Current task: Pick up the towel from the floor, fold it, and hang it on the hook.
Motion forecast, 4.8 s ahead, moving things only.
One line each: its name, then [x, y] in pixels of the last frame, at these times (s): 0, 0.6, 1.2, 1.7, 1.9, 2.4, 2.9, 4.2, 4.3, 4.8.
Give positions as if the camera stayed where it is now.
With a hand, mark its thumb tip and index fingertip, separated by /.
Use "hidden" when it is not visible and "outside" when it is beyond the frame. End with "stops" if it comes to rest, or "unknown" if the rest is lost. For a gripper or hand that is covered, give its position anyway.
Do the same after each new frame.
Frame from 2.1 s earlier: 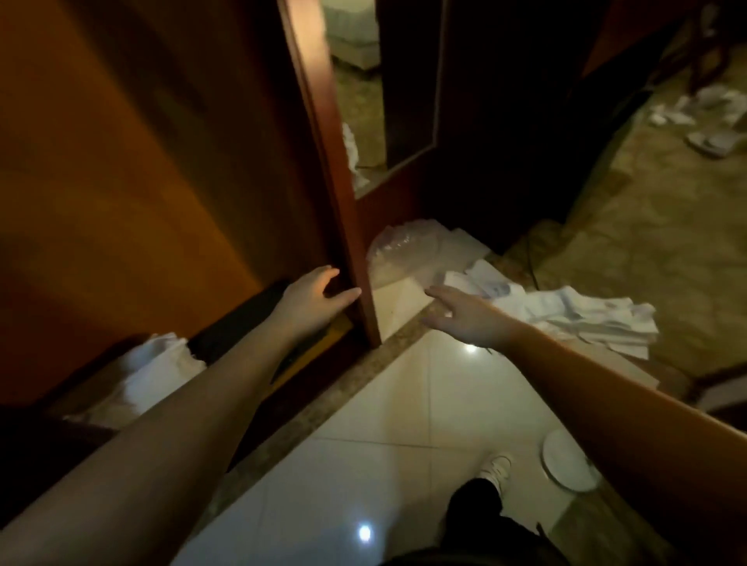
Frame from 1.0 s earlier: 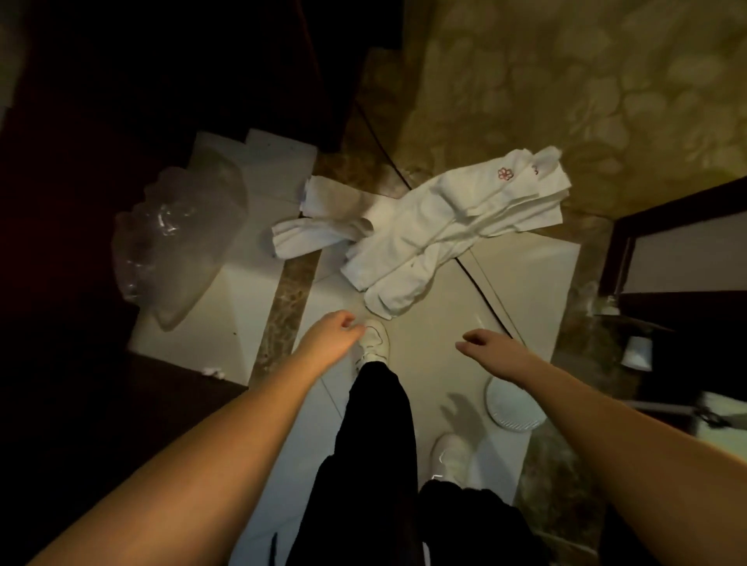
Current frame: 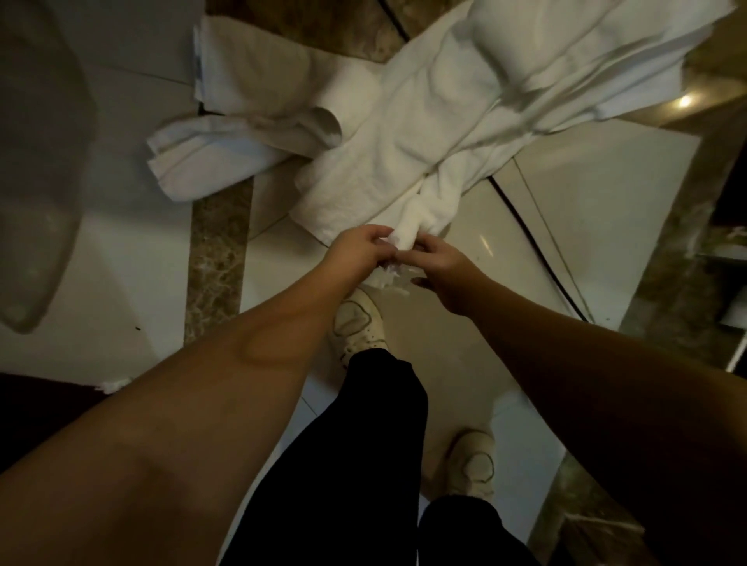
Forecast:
white towel with red flower logo: [455, 158] [531, 132] hidden hidden hidden hidden hidden hidden hidden hidden
left hand: [391, 255]/[387, 236] [503, 165]/[498, 188] unknown
right hand: [393, 252]/[392, 238] [533, 193]/[525, 191] unknown

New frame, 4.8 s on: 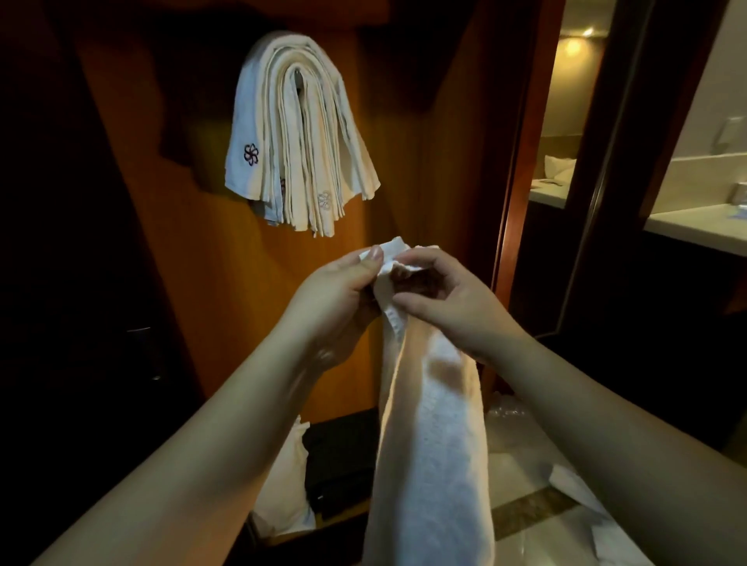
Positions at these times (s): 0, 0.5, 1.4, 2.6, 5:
white towel with red flower logo: [430, 432] [429, 432] [235, 520] [293, 516] outside
left hand: [378, 251]/[405, 256] [387, 258]/[409, 259] [188, 287]/[219, 306] [157, 282]/[197, 285] [300, 467]/[342, 439]
right hand: [393, 294]/[390, 259] [395, 268]/[391, 273] [289, 379]/[300, 362] [428, 293]/[408, 276] unknown

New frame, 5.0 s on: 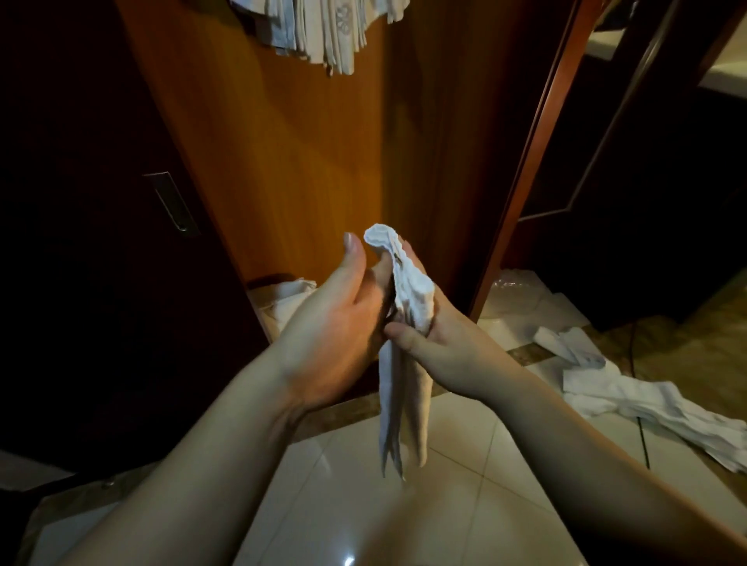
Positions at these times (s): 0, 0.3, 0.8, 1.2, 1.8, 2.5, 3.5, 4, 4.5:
white towel with red flower logo: [406, 350] [419, 353] [426, 364] [431, 317] [370, 274] [364, 261] [402, 248] [428, 296] [452, 150]
left hand: [388, 249]/[404, 251] [379, 212]/[423, 254] [397, 229]/[387, 218] [424, 239]/[434, 235] [360, 135]/[365, 144] [358, 89]/[358, 102] [380, 44]/[368, 57] [356, 106]/[380, 163] [403, 202]/[412, 206]

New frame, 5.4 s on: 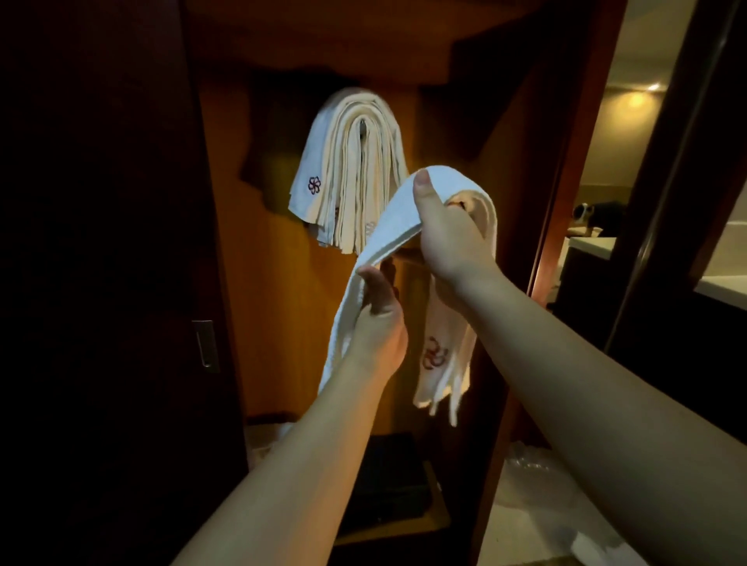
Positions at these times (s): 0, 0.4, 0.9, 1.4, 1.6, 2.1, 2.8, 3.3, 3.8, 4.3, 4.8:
white towel with red flower logo: [409, 216] [369, 195] [346, 138] [352, 76] [357, 71] [357, 82] [359, 87] [355, 87] [356, 89] [348, 104] [348, 104]
left hand: [373, 254]/[386, 243] [320, 203]/[335, 207] [290, 114]/[313, 142] [301, 38]/[330, 77] [313, 38]/[338, 80] [322, 55]/[332, 81] [320, 62]/[341, 86] [315, 73]/[336, 98] [318, 100]/[327, 108] [311, 126]/[316, 139] [395, 269]/[396, 260]
right hand: [420, 171]/[404, 223] [419, 174]/[399, 211] [411, 130]/[407, 145] [403, 46]/[400, 81] [398, 44]/[397, 71] [391, 62]/[393, 83] [393, 71]/[391, 95] [386, 74]/[384, 96] [389, 101]/[382, 114] [412, 123]/[406, 141] [439, 279]/[449, 269]

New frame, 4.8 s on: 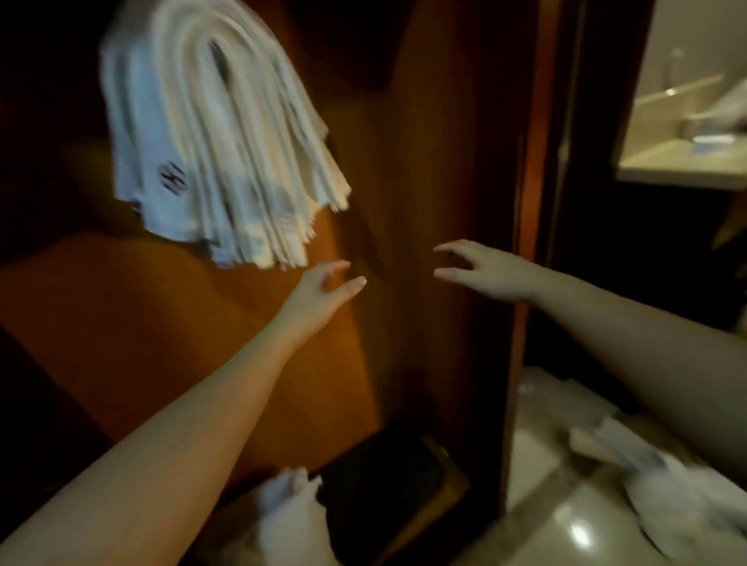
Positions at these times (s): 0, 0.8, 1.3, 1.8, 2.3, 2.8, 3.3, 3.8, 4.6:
white towel with red flower logo: [689, 496] [689, 496] [689, 496] [689, 496] outside outside outside outside [722, 319]
left hand: [361, 275]/[353, 259] [687, 395]/[667, 387] [704, 416]/[687, 415] [713, 436]/[703, 441] outside outside outside outside outside
right hand: [432, 269]/[431, 247] outside outside outside outside outside outside outside outside

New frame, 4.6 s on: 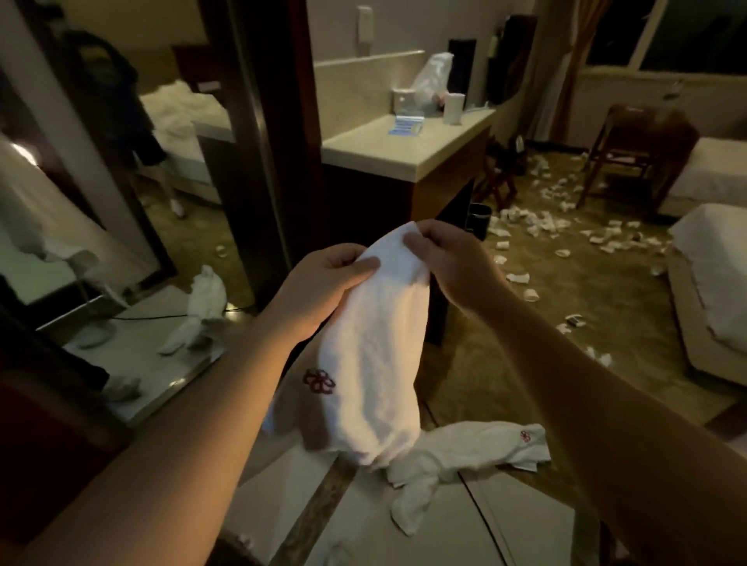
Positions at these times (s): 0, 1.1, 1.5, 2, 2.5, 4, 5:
white towel with red flower logo: [368, 362] outside outside outside hidden hidden hidden

